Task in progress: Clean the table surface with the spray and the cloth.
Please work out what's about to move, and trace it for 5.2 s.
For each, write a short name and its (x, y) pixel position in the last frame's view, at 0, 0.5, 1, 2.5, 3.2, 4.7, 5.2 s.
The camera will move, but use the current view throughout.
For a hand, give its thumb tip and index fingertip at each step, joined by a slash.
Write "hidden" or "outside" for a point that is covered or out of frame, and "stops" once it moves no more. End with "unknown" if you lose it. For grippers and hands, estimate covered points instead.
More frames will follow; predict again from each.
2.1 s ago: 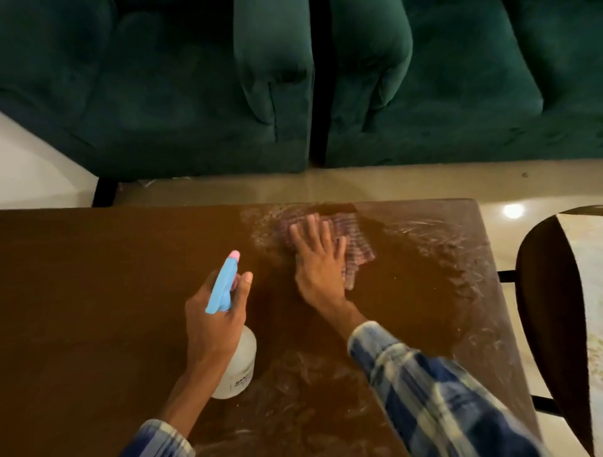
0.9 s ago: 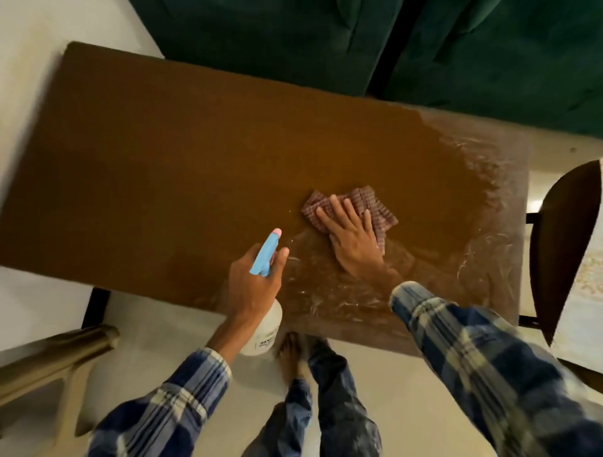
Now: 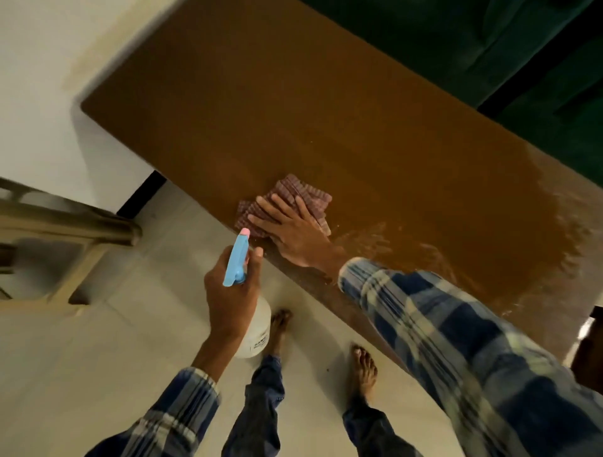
spray bottle with blue and pink trigger: (243, 295) (304, 336) (375, 319) (480, 135) (523, 166) (444, 201) (375, 229)
maroon checkered cloth: (285, 207) (406, 242) (430, 276) (511, 156) outside (532, 192) (426, 171)
left hand: (259, 256)/(251, 258) (316, 288)/(309, 294) (398, 280)/(383, 270) (520, 119)/(512, 109) (569, 158)/(552, 148) (483, 168)/(460, 158) (396, 187)/(385, 182)
right hand: (271, 237)/(253, 217) (381, 263)/(370, 233) (414, 305)/(399, 277) (476, 154)/(492, 126) (596, 200)/outside (493, 199)/(500, 168) (405, 190)/(395, 160)

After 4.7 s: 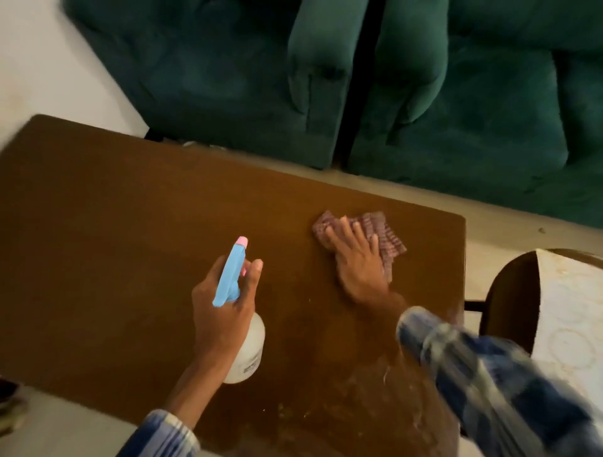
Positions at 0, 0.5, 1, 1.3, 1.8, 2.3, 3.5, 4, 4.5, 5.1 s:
spray bottle with blue and pink trigger: (237, 311) (171, 374) outside outside outside outside (333, 423) (382, 372) (400, 326) (339, 285)
maroon checkered cloth: (361, 239) (263, 254) (209, 415) (221, 425) (290, 445) outside (432, 367) (451, 322) (454, 266) (441, 222)
left hand: (259, 267)/(247, 258) (183, 317)/(172, 315) (72, 439)/(56, 431) outside outside outside (365, 375)/(348, 363) (417, 330)/(388, 310) (430, 289)/(410, 279) (366, 250)/(351, 242)
right hand: (335, 255)/(327, 227) (252, 278)/(230, 255) outside/(164, 454) outside/(182, 438) outside/(252, 434) outside/(385, 433) (402, 377)/(406, 341) (437, 344)/(441, 311) (440, 284)/(445, 255) (415, 221)/(417, 198)

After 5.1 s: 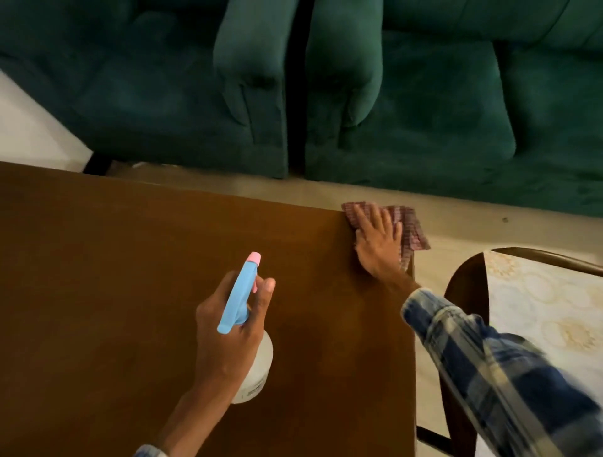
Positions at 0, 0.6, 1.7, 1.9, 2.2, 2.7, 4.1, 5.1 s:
spray bottle with blue and pink trigger: (244, 329) outside outside outside outside outside outside outside
maroon checkered cloth: (386, 228) (192, 246) outside outside outside outside outside (45, 196)
left hand: (273, 284)/(263, 274) outside outside outside outside outside outside outside
right hand: (359, 229)/(360, 205) (166, 262)/(167, 236) outside outside outside outside outside (24, 216)/(15, 193)

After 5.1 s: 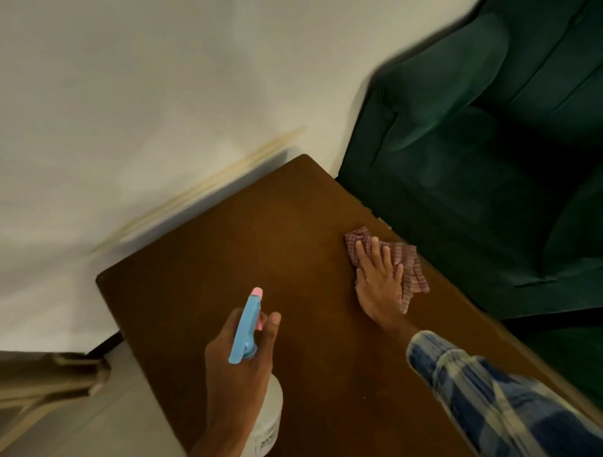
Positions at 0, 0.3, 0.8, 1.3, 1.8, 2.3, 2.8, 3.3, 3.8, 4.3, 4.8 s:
spray bottle with blue and pink trigger: (253, 372) (236, 337) (228, 248) (235, 241) (244, 331) outside outside outside outside outside outside
maroon checkered cloth: (387, 264) (303, 211) (308, 172) (325, 178) (409, 279) (356, 275) (233, 412) (428, 328) (430, 352) outside outside
left hand: (282, 324)/(271, 317) (263, 293)/(248, 293) (253, 223)/(245, 210) (261, 217)/(254, 211) (271, 286)/(263, 283) (231, 432)/(222, 419) outside (342, 434)/(330, 429) outside outside outside
right hand: (358, 266)/(361, 240) (284, 224)/(275, 201) (289, 178)/(282, 160) (309, 180)/(310, 162) (383, 282)/(387, 257) (329, 282)/(327, 256) outside (401, 338)/(396, 306) (401, 357)/(398, 324) outside outside

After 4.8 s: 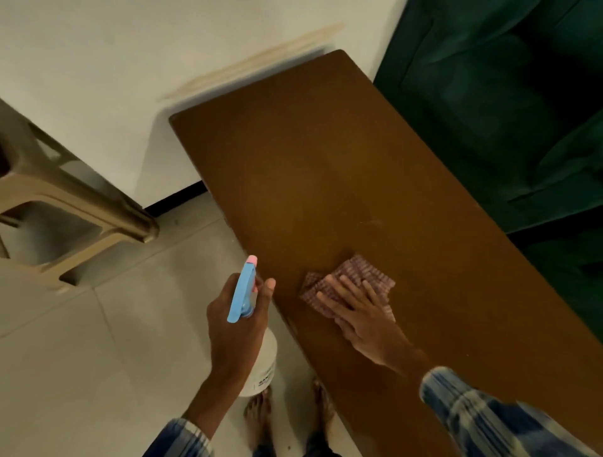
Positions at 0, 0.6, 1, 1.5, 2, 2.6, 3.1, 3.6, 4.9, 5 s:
spray bottle with blue and pink trigger: (250, 327) (344, 286) (378, 243) (391, 246) (370, 236) (304, 331) (251, 415) (276, 423) (442, 279) (450, 275)
maroon checkered cloth: (350, 289) (390, 215) (383, 223) (507, 232) (421, 161) (364, 212) (302, 279) (409, 306) (549, 290) (569, 326)
left hand: (275, 285)/(262, 284) (378, 256)/(350, 249) (396, 218)/(391, 203) (414, 227)/(405, 216) (396, 215)/(374, 213) (321, 293)/(308, 286) (272, 361)/(258, 363) (302, 376)/(288, 374) (471, 269)/(465, 261) (481, 266)/(475, 260)
right hand: (337, 315)/(323, 289) (369, 228)/(363, 204) (360, 250)/(350, 227) (486, 223)/(497, 205) (396, 162)/(398, 145) (348, 231)/(333, 213) (293, 311)/(272, 291) (386, 318)/(382, 289) (522, 274)/(537, 256) (540, 303)/(559, 290)

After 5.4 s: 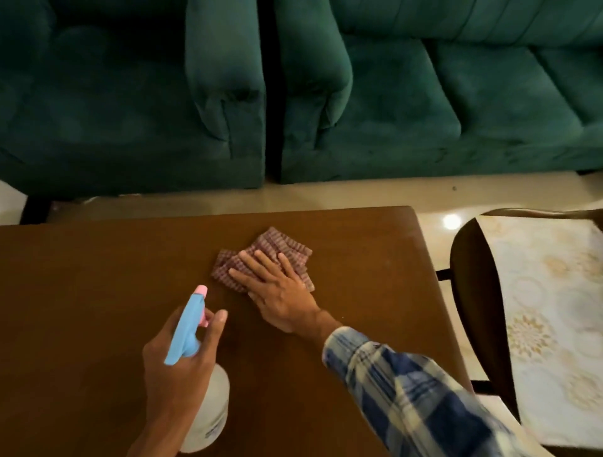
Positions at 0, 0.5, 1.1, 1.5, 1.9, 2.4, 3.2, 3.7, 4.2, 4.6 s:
spray bottle with blue and pink trigger: (196, 368) (299, 329) (295, 343) (290, 382) outside outside outside outside outside outside
maroon checkered cloth: (264, 263) (404, 262) (404, 218) (406, 282) (303, 401) (372, 353) (442, 431) outside outside outside
left hand: (226, 324)/(209, 321) (323, 283)/(305, 283) (311, 299)/(297, 294) (311, 327)/(291, 324) (238, 431)/(219, 414) outside outside outside outside outside
right hand: (253, 290)/(236, 265) (375, 269)/(375, 243) (382, 222)/(379, 199) (379, 291)/(377, 263) (291, 450)/(266, 422) (340, 356)/(342, 323) (412, 441)/(409, 398) outside outside outside

